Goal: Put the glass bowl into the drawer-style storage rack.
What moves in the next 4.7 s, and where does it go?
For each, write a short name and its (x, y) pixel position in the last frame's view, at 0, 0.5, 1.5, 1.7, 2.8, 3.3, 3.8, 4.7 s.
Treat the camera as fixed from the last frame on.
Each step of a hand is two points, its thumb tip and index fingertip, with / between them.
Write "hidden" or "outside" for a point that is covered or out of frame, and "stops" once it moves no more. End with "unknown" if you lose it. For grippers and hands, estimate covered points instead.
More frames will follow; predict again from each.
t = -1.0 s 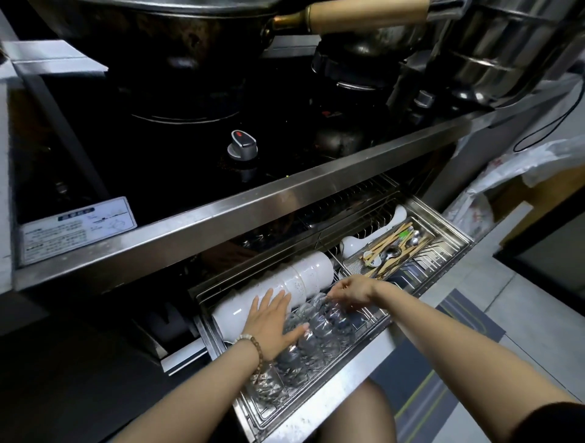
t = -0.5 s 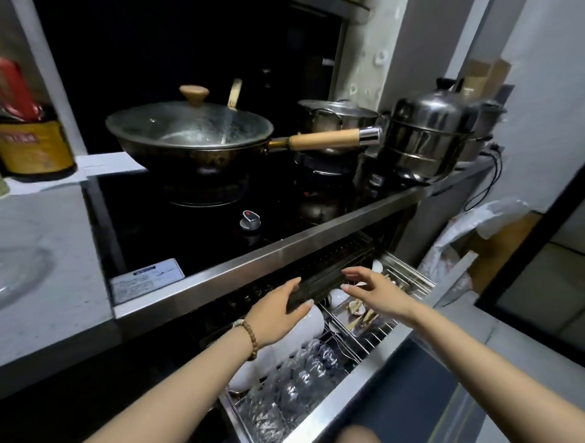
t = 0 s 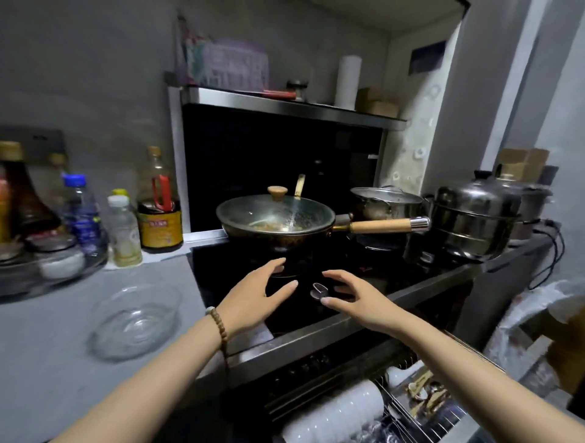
clear glass bowl: (135, 322) (135, 322) (152, 311) (176, 284) (414, 377) (404, 399) (405, 420) (404, 430)
left hand: (296, 281)/(287, 252) (150, 287)/(141, 264) (128, 289)/(113, 273) (164, 277)/(145, 246) (416, 358)/(390, 347) (385, 411)/(362, 385) (386, 433)/(361, 394) (387, 434)/(362, 394)
right hand: (321, 300)/(320, 272) (189, 305)/(195, 272) (155, 309)/(163, 316) (188, 287)/(190, 300) (422, 376)/(417, 376) (404, 382)/(401, 385) (398, 403)/(401, 410) (389, 413)/(391, 422)

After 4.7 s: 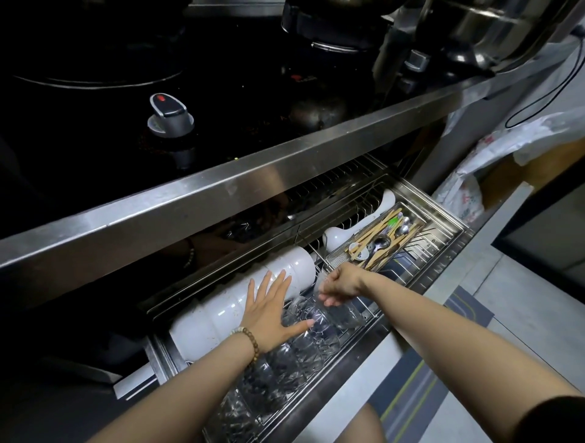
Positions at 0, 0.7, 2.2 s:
clear glass bowl: (338, 303) (339, 328) hidden
steel dish rack drawer: (324, 315) (335, 339) (280, 273)
left hand: (315, 319)/(291, 271) (317, 302)/(323, 237) (232, 258)/(220, 159)
right hand: (322, 290)/(324, 298) (359, 304)/(377, 273) (275, 245)/(295, 204)

